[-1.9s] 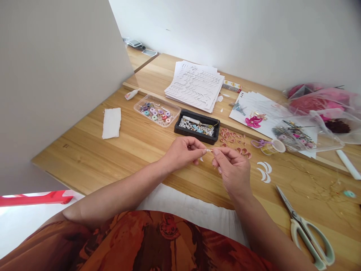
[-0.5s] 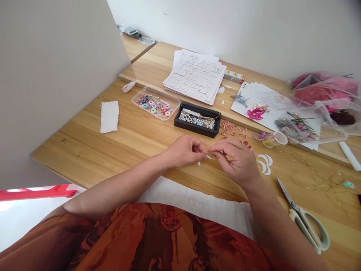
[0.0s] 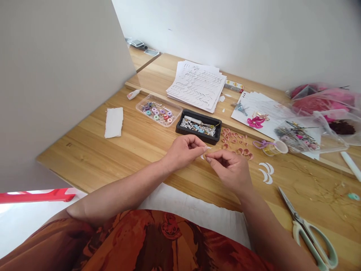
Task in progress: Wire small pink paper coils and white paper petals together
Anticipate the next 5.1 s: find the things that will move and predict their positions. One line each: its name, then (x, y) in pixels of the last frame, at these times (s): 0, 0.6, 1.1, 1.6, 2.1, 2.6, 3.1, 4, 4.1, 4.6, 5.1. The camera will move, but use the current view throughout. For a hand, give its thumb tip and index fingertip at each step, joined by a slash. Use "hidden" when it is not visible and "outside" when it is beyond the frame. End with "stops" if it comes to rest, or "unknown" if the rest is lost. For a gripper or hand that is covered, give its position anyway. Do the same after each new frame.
white paper petal with thin gold wire: (206, 150) (212, 155) (210, 156) (206, 147) (212, 153) (207, 151) (214, 155) (214, 152) (216, 152) (215, 156) (215, 152)
left hand: (210, 149)/(204, 150) (214, 156)/(210, 156) (210, 157)/(208, 158) (208, 147)/(203, 149) (215, 155)/(209, 154) (207, 152)/(205, 153) (218, 156)/(212, 156) (214, 152)/(215, 143) (214, 154)/(215, 146) (217, 158)/(219, 155) (218, 155)/(218, 150)
right hand: (208, 157)/(207, 159) (216, 152)/(217, 155) (221, 154)/(219, 156) (209, 159)/(209, 161) (218, 153)/(218, 151) (212, 159)/(210, 159) (217, 154)/(217, 152) (218, 163)/(218, 156) (221, 167)/(218, 160) (220, 164)/(219, 158) (217, 153)/(216, 154)

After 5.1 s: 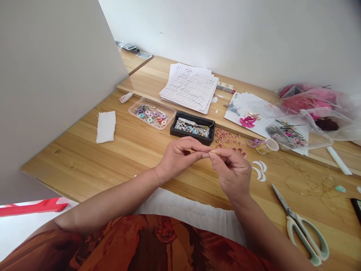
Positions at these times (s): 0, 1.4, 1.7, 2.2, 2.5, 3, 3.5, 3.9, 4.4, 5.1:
white paper petal with thin gold wire: (208, 154) (202, 151) (201, 151) (201, 149) (201, 149) (202, 151) stops
left hand: (211, 156)/(211, 151) (204, 150)/(201, 153) (204, 149)/(200, 152) (203, 146)/(199, 150) (204, 147)/(199, 151) (205, 149)/(200, 152) (204, 148)/(199, 153) (204, 149)/(199, 152) (205, 152)/(202, 154) (207, 152)/(204, 152)

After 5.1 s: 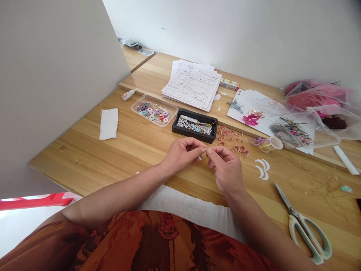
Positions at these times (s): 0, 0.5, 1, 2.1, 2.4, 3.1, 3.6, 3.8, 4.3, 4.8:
white paper petal with thin gold wire: (205, 151) (204, 150) (200, 143) (207, 153) (206, 150) (204, 143) (206, 146) (203, 142) (201, 147) (204, 145)
left hand: (209, 149)/(206, 150) (208, 148)/(204, 150) (204, 141)/(198, 143) (206, 152)/(204, 154) (211, 150)/(205, 152) (204, 143)/(201, 146) (207, 146)/(203, 149) (205, 140)/(201, 144) stops
right hand: (207, 149)/(208, 152) (208, 148)/(208, 152) (201, 153)/(202, 155) (219, 150)/(217, 154) (213, 146)/(214, 149) (216, 150)/(212, 151) (217, 137)/(217, 139) (210, 140)/(214, 144) (204, 148)/(207, 154) (208, 144)/(208, 146)

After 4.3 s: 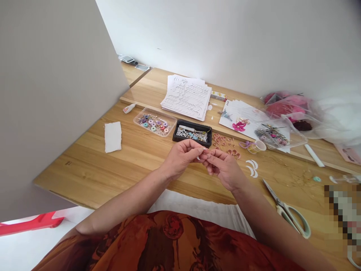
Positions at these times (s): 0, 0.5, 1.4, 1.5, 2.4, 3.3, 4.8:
right hand: (204, 155)/(206, 159) (207, 151)/(207, 152) (216, 153)/(214, 145) (207, 159)/(207, 147) (203, 149)/(204, 150) (202, 151)/(202, 150) (210, 147)/(213, 150)

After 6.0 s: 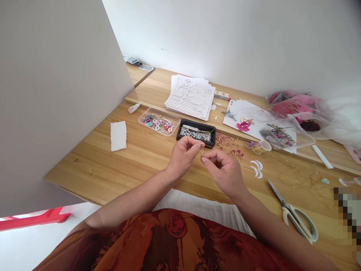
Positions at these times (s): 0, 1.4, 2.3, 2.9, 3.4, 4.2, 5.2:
white paper petal with thin gold wire: (202, 146) (202, 146) (208, 147) (205, 150) (210, 151) (205, 151) (203, 147)
left hand: (203, 143)/(199, 146) (203, 143)/(199, 146) (210, 147)/(205, 150) (206, 148)/(203, 149) (212, 150)/(207, 153) (207, 148)/(203, 149) (205, 145)/(200, 147)
right hand: (202, 158)/(203, 162) (201, 155)/(203, 159) (208, 146)/(211, 149) (209, 158)/(207, 160) (211, 141)/(214, 144) (206, 156)/(206, 159) (202, 159)/(205, 164)

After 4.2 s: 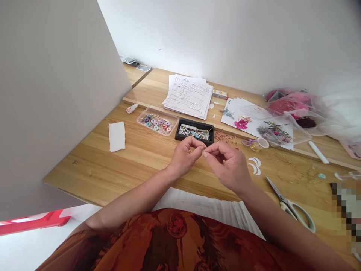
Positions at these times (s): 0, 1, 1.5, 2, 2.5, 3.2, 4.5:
right hand: (205, 154)/(205, 157) (201, 157)/(204, 162) (213, 142)/(214, 145) (201, 154)/(205, 160) (212, 145)/(217, 150) (201, 158)/(205, 164) (208, 155)/(208, 150)

